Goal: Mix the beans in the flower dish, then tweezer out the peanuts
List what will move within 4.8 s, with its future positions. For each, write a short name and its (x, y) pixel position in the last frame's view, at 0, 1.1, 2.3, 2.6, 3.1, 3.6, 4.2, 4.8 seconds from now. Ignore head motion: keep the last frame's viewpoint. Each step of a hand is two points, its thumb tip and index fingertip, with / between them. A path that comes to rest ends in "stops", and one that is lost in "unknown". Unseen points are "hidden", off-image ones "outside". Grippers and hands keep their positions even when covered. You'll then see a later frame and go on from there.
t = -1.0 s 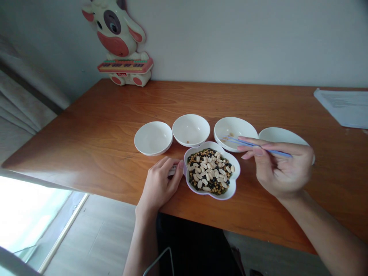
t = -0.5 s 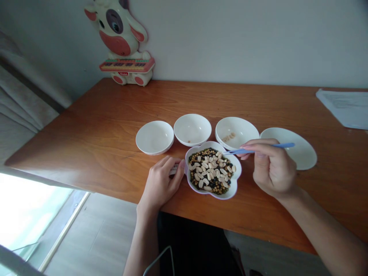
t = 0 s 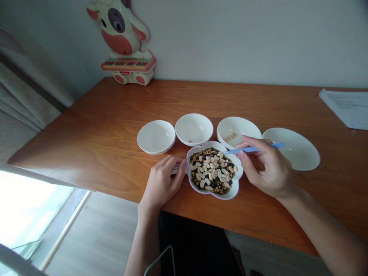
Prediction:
blue plastic tweezers: (253, 149) (243, 154) (264, 150) (281, 143) (254, 152) (247, 155) (251, 153) (282, 141)
right hand: (239, 155)/(243, 135) (234, 159)/(229, 148) (245, 152)/(247, 141) (258, 146)/(263, 133) (241, 156)/(239, 148) (236, 159)/(232, 154) (240, 156)/(237, 151) (259, 143)/(266, 130)

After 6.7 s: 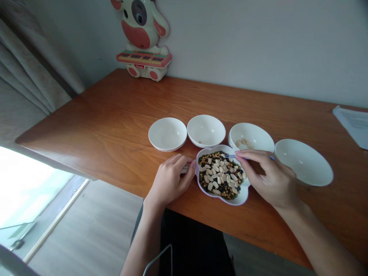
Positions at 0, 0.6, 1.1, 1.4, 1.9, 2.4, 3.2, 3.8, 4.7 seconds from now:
blue plastic tweezers: (248, 156) (246, 156) (270, 153) (280, 151) (261, 156) (259, 148) (278, 153) (279, 122) hidden
white bowl with peanuts: (251, 140) (251, 140) (251, 140) (251, 140) (251, 140) (251, 140) (251, 135) (258, 121) hidden
right hand: (240, 159)/(238, 154) (238, 159)/(235, 156) (257, 156)/(260, 150) (264, 155)/(271, 147) (248, 159)/(250, 155) (248, 151)/(247, 146) (256, 148)/(256, 146) (262, 132)/(265, 136) unknown

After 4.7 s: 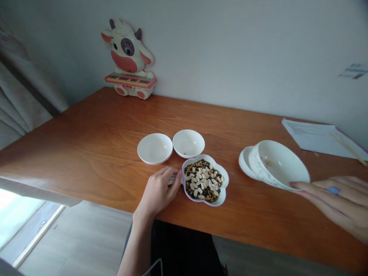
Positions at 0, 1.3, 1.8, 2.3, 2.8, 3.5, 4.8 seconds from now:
blue plastic tweezers: hidden (236, 142) (229, 152) (246, 158) (221, 156) (215, 153) (216, 154)
white bowl with peanuts: hidden (224, 138) (224, 145) stops
left hand: (181, 173)/(179, 182) (171, 180)/(168, 181) (171, 180)/(169, 183) (171, 180)/(168, 184) (169, 183)/(166, 186) stops

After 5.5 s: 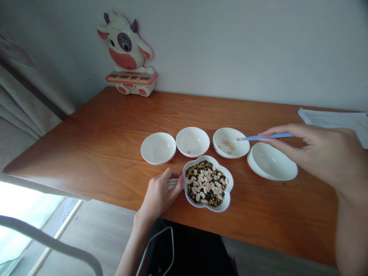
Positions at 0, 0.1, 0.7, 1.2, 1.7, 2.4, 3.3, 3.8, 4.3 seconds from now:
blue plastic tweezers: (265, 137) (263, 142) (258, 145) (245, 158) (243, 161) (240, 168) (236, 171) stops
right hand: (265, 138)/(263, 136) (261, 143)/(261, 139) (254, 147)/(261, 145) (240, 158)/(242, 158) (240, 161)/(243, 159) (232, 169)/(236, 166) (232, 170)/(229, 166) (231, 170)/(230, 168) (230, 169)/(233, 169)

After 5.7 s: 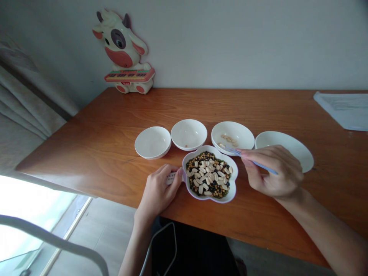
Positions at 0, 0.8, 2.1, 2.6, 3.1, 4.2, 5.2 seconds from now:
blue plastic tweezers: (250, 159) (235, 168) (231, 168) (232, 165) (234, 171) (230, 171) (235, 164)
right hand: (243, 157)/(239, 155) (228, 167)/(227, 166) (225, 168)/(223, 166) (227, 165)/(223, 162) (229, 170)/(225, 170) (227, 171)/(218, 167) (236, 164)/(227, 161)

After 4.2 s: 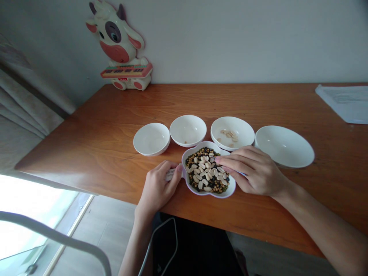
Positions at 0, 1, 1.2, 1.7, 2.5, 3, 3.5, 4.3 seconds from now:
blue plastic tweezers: (230, 166) (235, 159) (235, 159) (237, 157) (243, 160) (235, 168) (231, 167) (239, 162)
right hand: (226, 166)/(218, 162) (236, 159)/(227, 156) (237, 158)/(226, 156) (233, 156)/(229, 152) (234, 157)/(231, 154) (229, 166)/(224, 165) (226, 165)/(221, 164) (232, 159)/(228, 158)

